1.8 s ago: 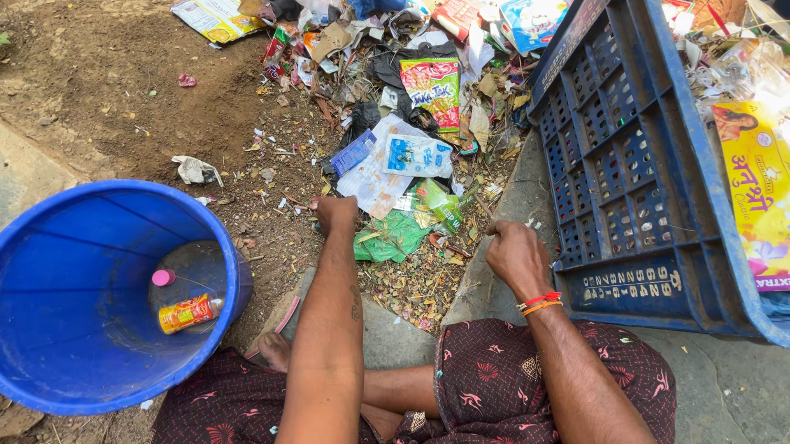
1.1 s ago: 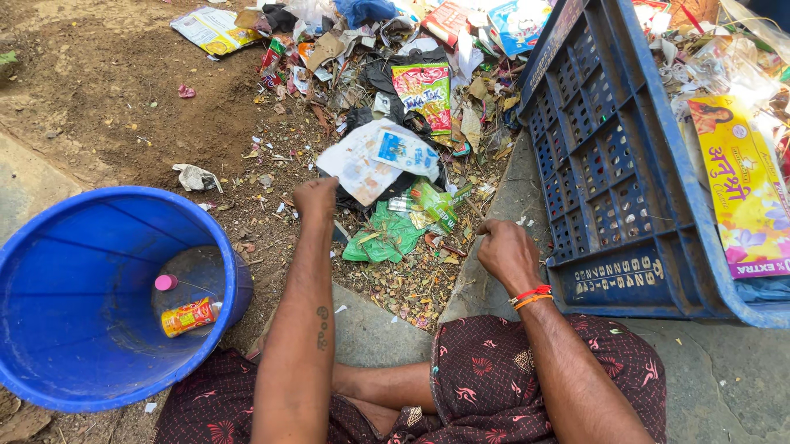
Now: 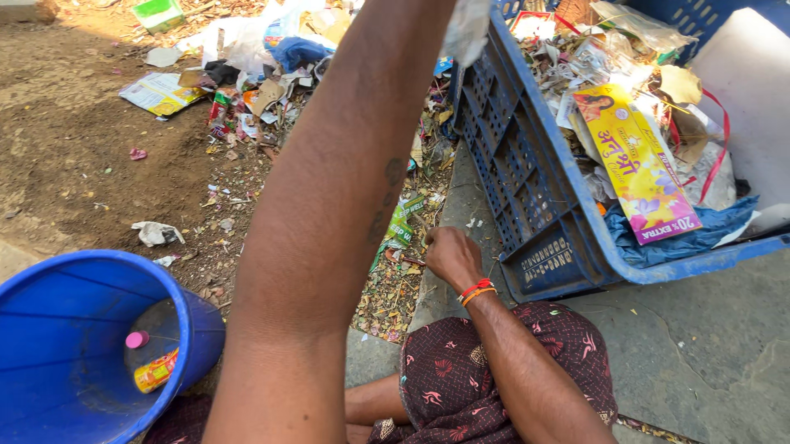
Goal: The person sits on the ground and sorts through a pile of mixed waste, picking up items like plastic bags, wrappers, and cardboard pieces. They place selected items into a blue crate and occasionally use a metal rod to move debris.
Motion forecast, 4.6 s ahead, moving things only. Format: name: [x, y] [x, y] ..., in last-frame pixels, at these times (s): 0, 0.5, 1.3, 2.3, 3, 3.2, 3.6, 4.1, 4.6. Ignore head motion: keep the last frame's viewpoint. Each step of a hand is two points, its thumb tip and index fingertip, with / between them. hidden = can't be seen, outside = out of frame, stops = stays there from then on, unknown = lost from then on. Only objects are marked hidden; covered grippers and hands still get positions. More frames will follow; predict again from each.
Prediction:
clear plastic bag with blue label: [468, 27] [565, 75] [587, 66] stops
thin metal rod: hidden hidden [485, 200] hidden hidden hidden [416, 254] [402, 237] [402, 235]
black plastic bag: [343, 194] [343, 194] [343, 194] [343, 194] [343, 194] [343, 194] [343, 194] [362, 189] [363, 187]
left hand: outside/[402, 1] outside/[512, 21] [350, 137]/[352, 135] [323, 277]/[326, 271] [320, 275]/[321, 270] [320, 276]/[322, 273] [318, 257]/[319, 255] [349, 180]/[345, 172] [347, 187]/[343, 181]
right hand: [438, 246]/[427, 242] [427, 248]/[427, 245] [525, 266]/[507, 245] [655, 41]/[658, 40] unknown

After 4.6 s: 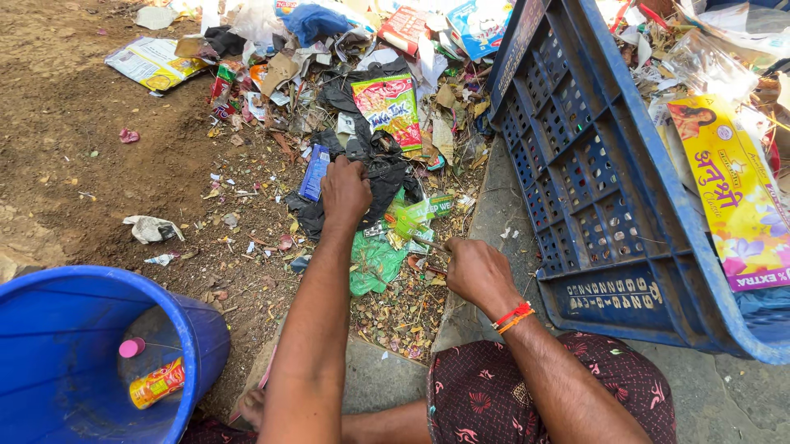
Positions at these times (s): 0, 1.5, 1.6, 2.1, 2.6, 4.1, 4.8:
thin metal rod: [430, 243] [429, 240] [429, 237] [434, 238] [432, 241] [434, 238] [459, 235]
black plastic bag: [380, 179] [682, 70] [682, 70] [682, 70] [682, 70] hidden hidden
crumpled black plastic bag: hidden [416, 186] [416, 186] [371, 173] [371, 177] [696, 100] [696, 100]
left hand: [366, 181]/[362, 174] outside [435, 65]/[430, 63] [376, 190]/[363, 173] [375, 190]/[362, 179] unknown
right hand: [459, 259]/[451, 251] [457, 257]/[452, 253] [459, 256]/[454, 254] [459, 255]/[453, 245] [459, 255]/[451, 246] [460, 251]/[455, 248] [479, 246]/[474, 235]

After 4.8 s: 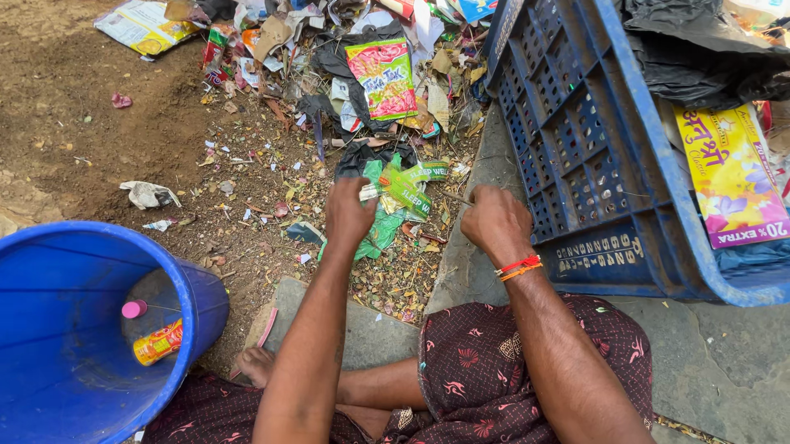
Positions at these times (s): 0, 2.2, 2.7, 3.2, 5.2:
thin metal rod: [458, 200] hidden hidden [436, 201] [433, 206]
green printed wrapper: [407, 187] hidden hidden [644, 18] [644, 18]
green plastic bag: [383, 226] [383, 226] [383, 226] [383, 226] [384, 88]
right hand: [477, 211]/[473, 200] [437, 217]/[452, 209] [451, 218]/[450, 213] [459, 217]/[454, 214] [458, 217]/[451, 209]

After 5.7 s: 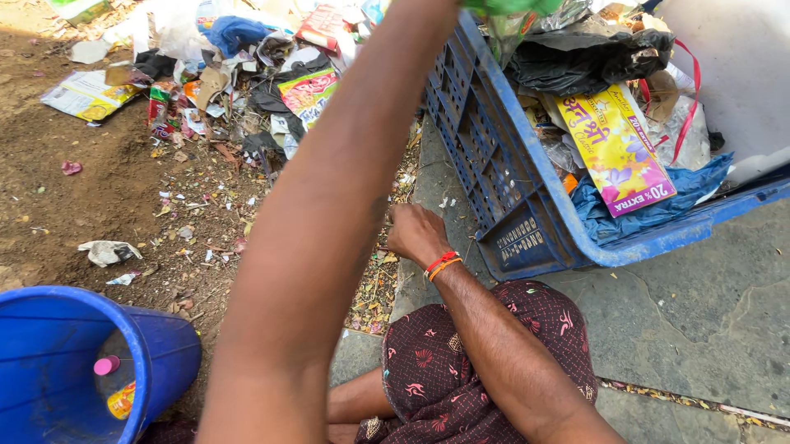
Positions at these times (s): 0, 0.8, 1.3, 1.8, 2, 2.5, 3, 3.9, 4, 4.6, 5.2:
thin metal rod: [372, 220] [363, 213] [536, 98] [559, 57] [567, 42] [588, 5] [375, 243] [373, 229] [373, 229] [382, 215] [382, 225]
crumpled black plastic bag: [590, 59] [590, 59] [590, 59] [560, 58] [558, 58] [548, 61] stops
green plastic bag: [355, 96] [532, 16] [532, 16] outside [544, 1] [555, 5] stops
black plastic bag: [333, 215] [333, 215] [333, 215] [333, 215] [333, 215] [333, 215] [333, 215] [337, 206] [338, 206] [323, 218] [252, 81]
right hand: [386, 233]/[396, 225] [392, 224]/[381, 216] [579, 137]/[579, 150] [582, 51]/[567, 42] [567, 65]/[554, 53] [625, 20]/outside [405, 252]/[399, 244] [404, 235]/[392, 228] [404, 235]/[393, 229] [410, 223]/[398, 213] [411, 232]/[400, 225]

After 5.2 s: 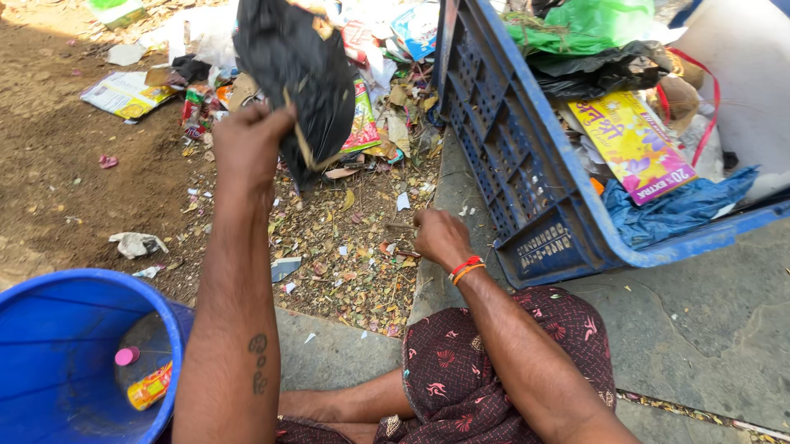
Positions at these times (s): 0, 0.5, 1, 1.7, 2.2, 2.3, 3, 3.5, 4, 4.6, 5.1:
black plastic bag: [296, 80] [618, 43] [639, 96] stops
Taka Tak snack packet: [360, 121] [360, 121] [360, 121] [353, 119] [339, 120] [350, 122] outside [534, 42] stops
black plastic bag: [314, 105] [314, 105] [314, 105] [314, 105] [314, 105] [314, 105] [314, 105] [314, 105] [314, 105] [338, 111] [358, 63]
left hand: [291, 109]/[292, 114] outside/[532, 2] [372, 195]/[368, 199] [352, 155]/[344, 158] [346, 143]/[344, 144] [337, 126]/[335, 126] [574, 19]/[567, 25] [444, 130]/[444, 135] [347, 176]/[344, 181] [347, 150]/[346, 153] [336, 33]/[332, 34]
right hand: [428, 232]/[418, 226] [409, 231]/[413, 210] [418, 230]/[409, 225] [421, 237]/[408, 231] [419, 242]/[406, 236] [418, 242]/[406, 235] [401, 246]/[407, 230] [409, 240]/[407, 235] [416, 238]/[407, 231] [418, 240]/[407, 235] [414, 246]/[407, 241]

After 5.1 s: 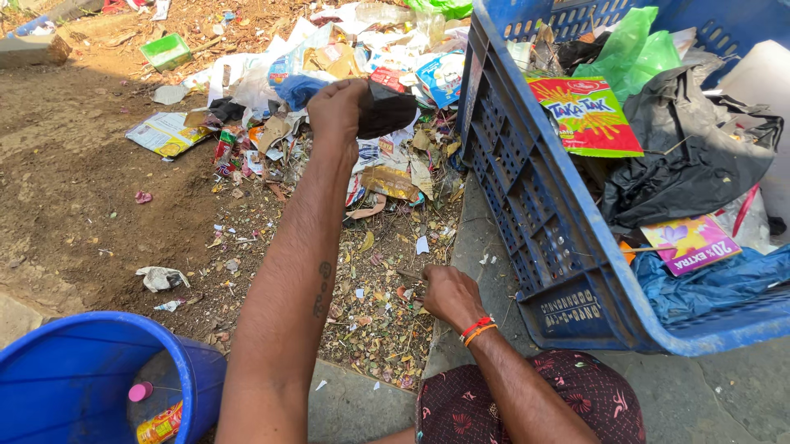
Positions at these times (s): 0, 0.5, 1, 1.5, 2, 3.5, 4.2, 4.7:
thin metal rod: [410, 275] [409, 274] [408, 273] [413, 262] [412, 266] hidden [407, 202] [348, 94]
black plastic bag: [385, 111] [557, 18] [624, 100] stops
golden-brown flat wrapper: [390, 183] [390, 183] [390, 183] [390, 183] [387, 176] [631, 150] [625, 149] [625, 149]
left hand: [364, 82]/[361, 82] outside/[553, 2] [479, 85]/[474, 96] [378, 217]/[377, 218] [397, 197]/[399, 202] [579, 150]/[577, 154] [324, 296]/[322, 290] [311, 290]/[311, 283]
right hand: [434, 290]/[427, 283] [436, 290]/[426, 280] [433, 288]/[427, 283] [438, 278]/[430, 269] [438, 280]/[429, 273] [422, 281]/[427, 265] [430, 213]/[423, 202] [371, 121]/[370, 121]

